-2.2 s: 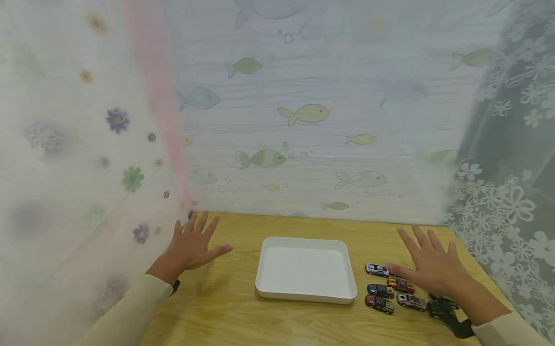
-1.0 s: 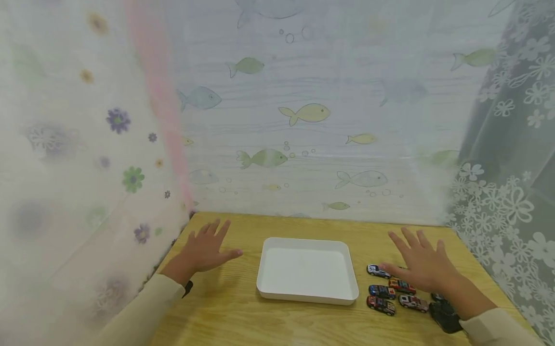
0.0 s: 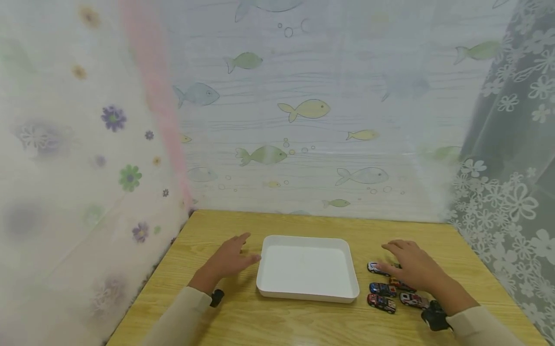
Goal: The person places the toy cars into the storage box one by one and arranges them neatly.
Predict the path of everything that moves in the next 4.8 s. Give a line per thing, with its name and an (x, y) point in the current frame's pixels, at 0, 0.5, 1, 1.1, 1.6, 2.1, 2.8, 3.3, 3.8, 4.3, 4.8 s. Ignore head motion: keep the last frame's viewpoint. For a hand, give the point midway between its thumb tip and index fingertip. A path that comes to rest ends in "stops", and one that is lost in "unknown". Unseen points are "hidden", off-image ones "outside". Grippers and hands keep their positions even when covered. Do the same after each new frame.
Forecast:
white and blue toy car: (378, 268) (378, 268) (378, 268) (378, 268) (379, 266) (372, 256) (351, 245) (335, 244) (318, 247) (303, 247) (294, 249)
left hand: (253, 244) (259, 250) (263, 255) stops
right hand: (375, 256) (373, 257) (373, 264) (372, 265) (371, 268) (366, 258) (346, 246) (330, 245) (313, 248) (299, 249) (290, 250)

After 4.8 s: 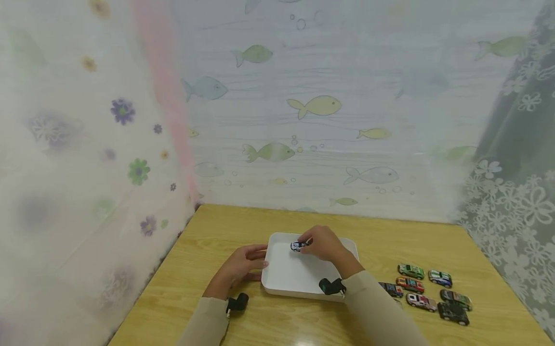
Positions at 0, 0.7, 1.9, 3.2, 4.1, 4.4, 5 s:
white and blue toy car: (301, 247) (290, 249) (286, 251) stops
right hand: (297, 247) (287, 249) (282, 251) (310, 251) (351, 253) (359, 262) (378, 276)

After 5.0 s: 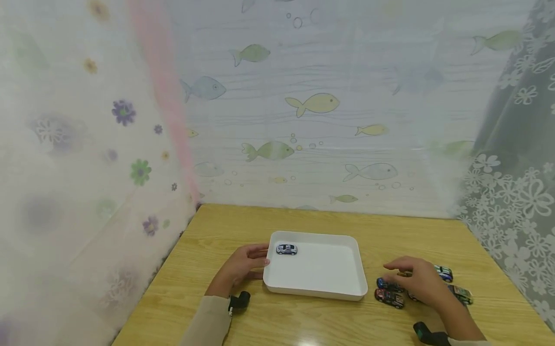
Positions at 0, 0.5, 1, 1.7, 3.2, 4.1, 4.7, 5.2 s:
blue toy car with orange rear: (389, 284) (389, 284) (390, 284) (390, 283) (380, 266) (354, 262) (335, 257) (322, 257)
right hand: (379, 272) (384, 281) (384, 284) (383, 285) (374, 267) (348, 262) (330, 258) (317, 258)

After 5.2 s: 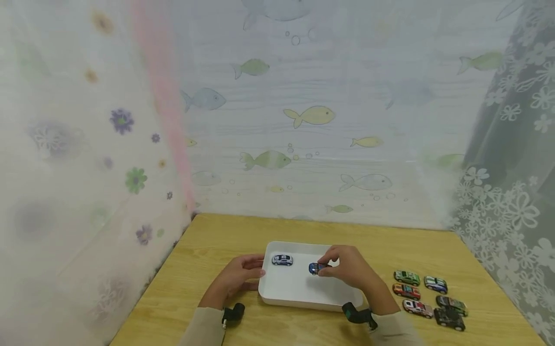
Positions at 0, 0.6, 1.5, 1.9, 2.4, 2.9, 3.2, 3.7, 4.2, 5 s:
blue toy car with orange rear: (320, 269) (306, 269) (287, 273) (283, 273) stops
right hand: (315, 270) (301, 270) (283, 271) (279, 272) (277, 273) (277, 274) (277, 273) (283, 271) (303, 269) (353, 277)

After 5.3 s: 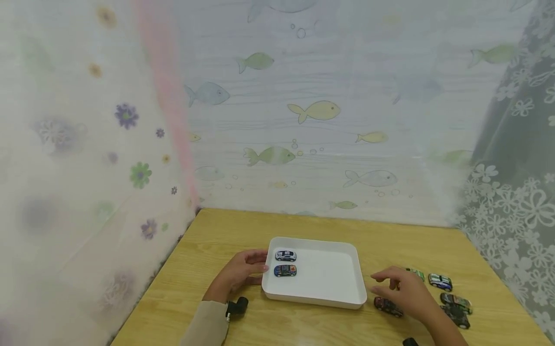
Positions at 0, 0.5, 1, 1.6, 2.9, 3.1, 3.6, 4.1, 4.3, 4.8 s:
red and black toy car: (388, 307) (388, 307) (388, 306) (387, 305) (385, 299) (385, 297) (377, 286) (364, 282) (358, 280) (343, 275)
right hand: (368, 282) (377, 293) (380, 300) (381, 304) (377, 299) (376, 298) (368, 287) (357, 283) (350, 280) (336, 277)

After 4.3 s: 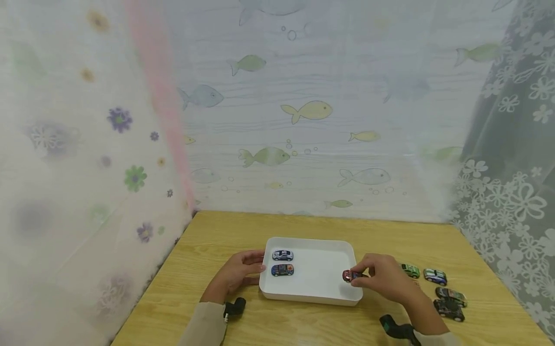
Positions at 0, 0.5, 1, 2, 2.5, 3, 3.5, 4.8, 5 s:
red and black toy car: (355, 277) (340, 273) (328, 270) (310, 264) (304, 268) (292, 275) (286, 282) (281, 286) (281, 286)
right hand: (347, 278) (333, 275) (322, 272) (304, 265) (298, 268) (287, 274) (280, 281) (276, 284) (280, 280)

